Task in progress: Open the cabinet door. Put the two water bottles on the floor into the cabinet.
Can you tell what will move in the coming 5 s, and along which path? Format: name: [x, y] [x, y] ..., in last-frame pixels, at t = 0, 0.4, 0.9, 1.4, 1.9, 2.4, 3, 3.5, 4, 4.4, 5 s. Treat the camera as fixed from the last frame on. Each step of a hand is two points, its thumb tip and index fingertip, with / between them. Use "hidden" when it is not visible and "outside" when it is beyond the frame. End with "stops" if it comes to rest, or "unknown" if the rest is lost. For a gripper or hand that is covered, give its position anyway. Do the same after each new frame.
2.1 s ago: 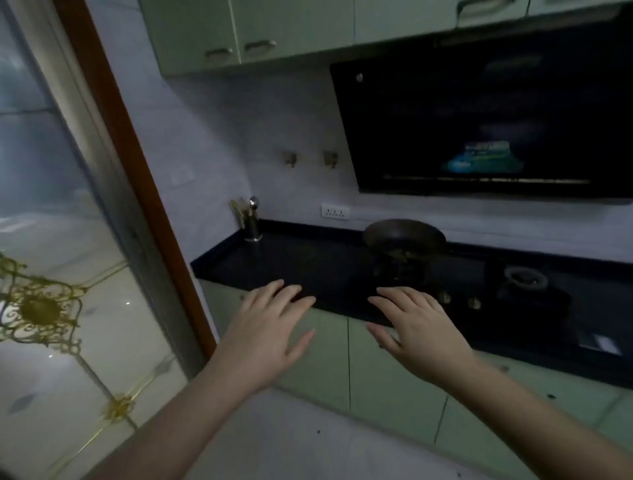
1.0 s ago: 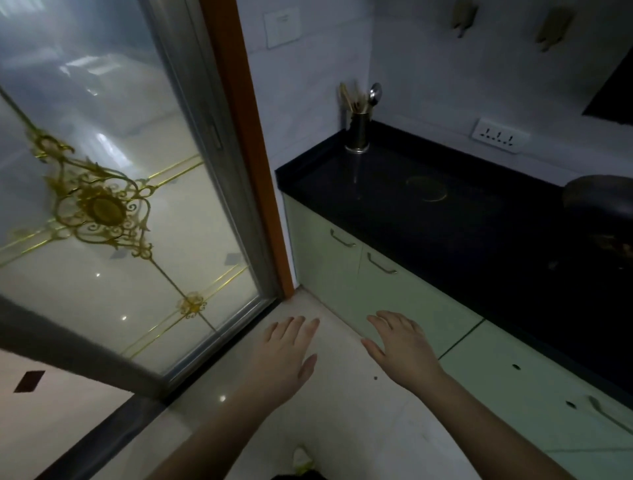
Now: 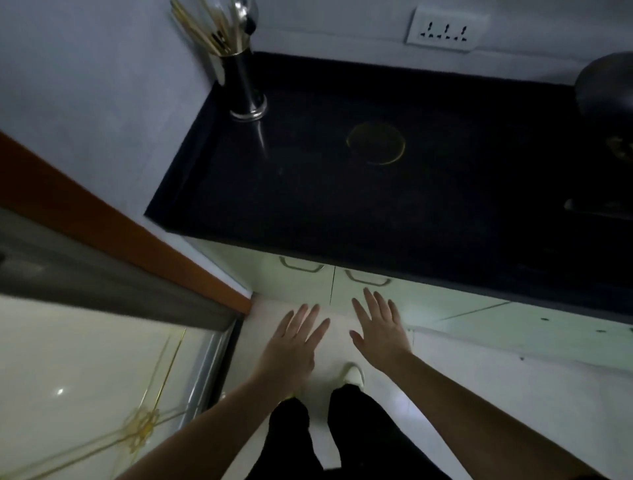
pale green cabinet door: [279, 275] [279, 275] [265, 270] [259, 289] [236, 310] [236, 312] [215, 323] [186, 336] [173, 325] [183, 311] [183, 311]
pale green cabinet door: [410, 300] [410, 300] [410, 303] [408, 317] [414, 360] [445, 376] [466, 392] [466, 383] stops
left hand: [305, 364]/[321, 324] [304, 316]/[317, 285] [300, 303]/[315, 276] [289, 338]/[300, 308] [261, 376]/[272, 341] [267, 382]/[272, 349] [212, 422]/[215, 401] [118, 442]/[121, 423] [121, 402]/[130, 382] [209, 412]/[222, 382] outside
right hand: [352, 335]/[361, 305] [327, 314]/[343, 289] [333, 303]/[345, 298] [340, 342]/[356, 343] [375, 423]/[393, 432] outside/[459, 451] outside/[475, 465] [281, 447]/[303, 413] [254, 450]/[283, 417] outside outside

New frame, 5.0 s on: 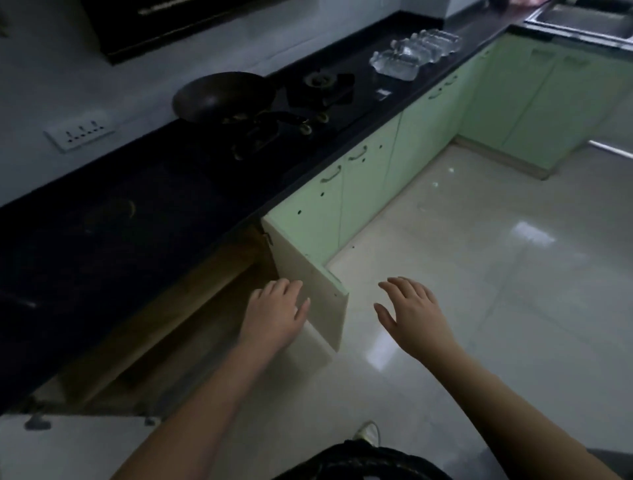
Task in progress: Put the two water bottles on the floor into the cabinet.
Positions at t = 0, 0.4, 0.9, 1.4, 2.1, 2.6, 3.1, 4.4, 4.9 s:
left hand: [306, 295]/[300, 277] [385, 256]/[378, 247] [432, 214]/[427, 214] [496, 176]/[488, 178] [510, 126]/[501, 124] [480, 95]/[474, 91] [478, 105]/[468, 104] [442, 191]/[424, 193] [434, 196]/[425, 199]
right hand: [379, 305]/[385, 293] [433, 261]/[437, 252] [482, 233]/[490, 220] [543, 193]/[549, 193] [555, 133]/[557, 126] [518, 93]/[516, 88] [506, 86]/[495, 84] [452, 185]/[445, 173] [446, 190]/[442, 185]

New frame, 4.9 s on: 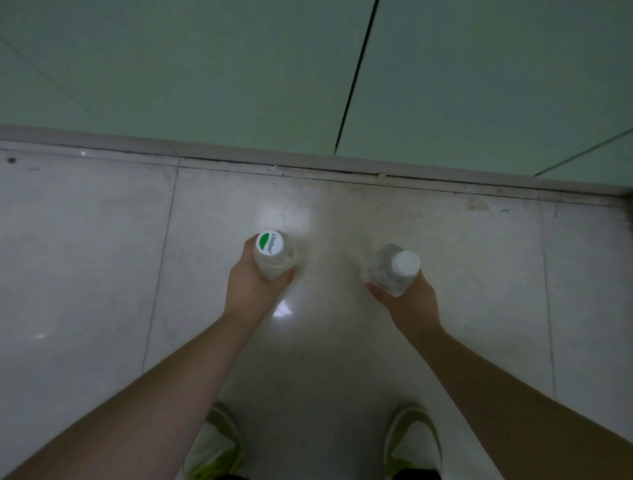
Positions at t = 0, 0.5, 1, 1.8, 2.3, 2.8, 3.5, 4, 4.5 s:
clear water bottle with green-marked cap: [275, 257] outside hidden hidden hidden hidden hidden hidden hidden
clear water bottle with white cap: [393, 271] [488, 465] hidden hidden hidden hidden hidden hidden hidden
left hand: [297, 266]/[272, 243] outside unknown
right hand: [368, 286]/[392, 261] outside/[478, 432] unknown

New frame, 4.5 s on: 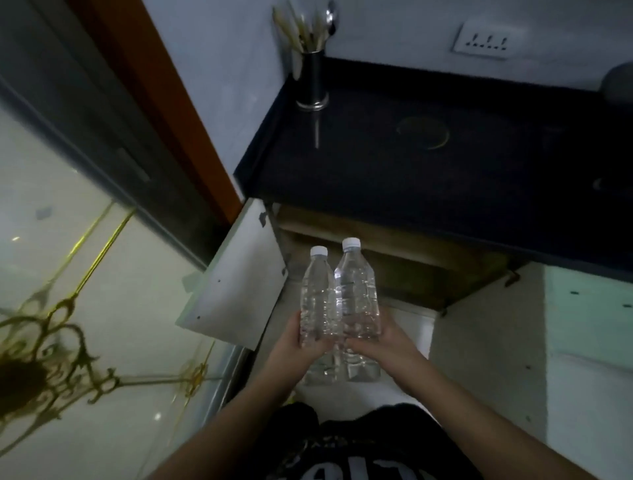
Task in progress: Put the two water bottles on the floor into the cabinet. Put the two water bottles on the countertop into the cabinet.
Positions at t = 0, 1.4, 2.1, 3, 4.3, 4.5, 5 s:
clear water bottle with green-marked cap: [319, 315] [362, 244] [366, 237] [380, 228] [384, 234] stops
clear water bottle with white cap: [357, 310] [385, 253] [385, 241] [396, 229] [399, 239] stops
left hand: [343, 337]/[325, 306] [366, 256]/[360, 245] [370, 253]/[363, 235] [378, 244]/[377, 225] [378, 255]/[378, 245] [373, 272]/[374, 263] [369, 329]/[386, 311]
right hand: [340, 346]/[349, 312] [375, 267]/[395, 258] [379, 250]/[400, 245] [391, 246]/[407, 240] [392, 268]/[406, 264] [397, 285]/[410, 282] [432, 378]/[455, 379]

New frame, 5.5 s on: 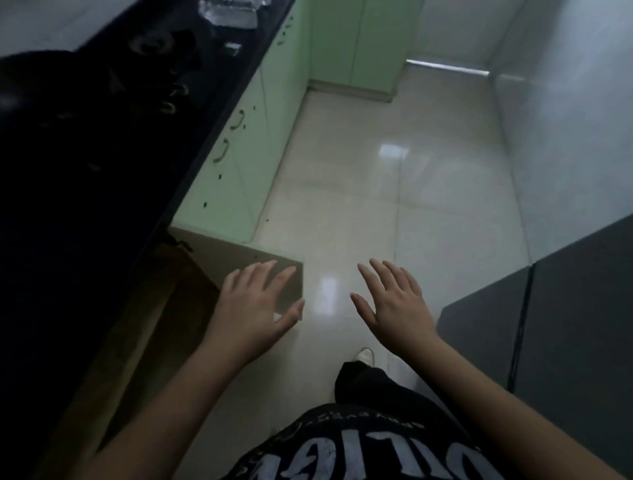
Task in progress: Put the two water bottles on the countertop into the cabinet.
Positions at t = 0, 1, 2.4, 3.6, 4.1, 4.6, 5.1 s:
clear water bottle with white cap: [229, 17] [229, 17] [229, 17] [228, 15] [225, 21] [229, 20] outside
clear water bottle with white cap: [232, 5] [232, 5] [232, 5] [228, 1] [227, 5] [230, 5] outside
left hand: [298, 301]/[287, 275] [391, 95]/[376, 95] outside [242, 5]/[223, 16] [243, 17]/[221, 22] [236, 9]/[234, 22] outside
right hand: [356, 294]/[365, 274] [423, 108]/[424, 107] outside [236, 1]/outside [239, 5]/outside outside/[228, 2] outside

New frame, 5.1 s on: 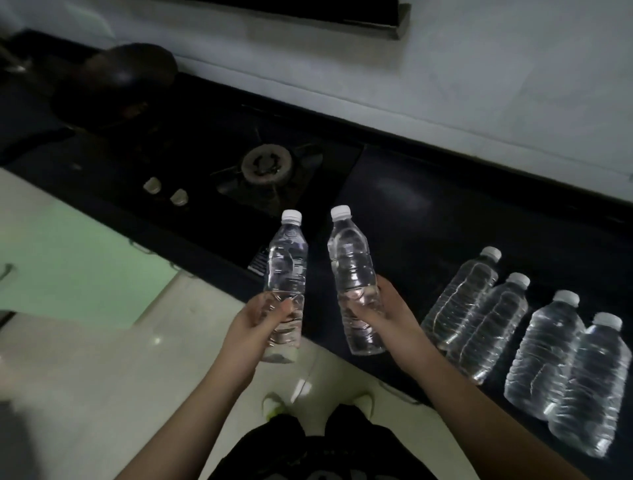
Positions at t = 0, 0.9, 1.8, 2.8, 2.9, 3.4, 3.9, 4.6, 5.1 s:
clear water bottle with white cap: [285, 287] outside outside outside outside outside outside outside outside
clear water bottle with white cap: [354, 281] outside outside outside outside outside outside outside outside
left hand: [290, 303]/[289, 296] outside outside outside outside outside outside outside outside
right hand: [348, 302]/[358, 276] outside outside outside outside outside outside outside [12, 215]/[17, 205]

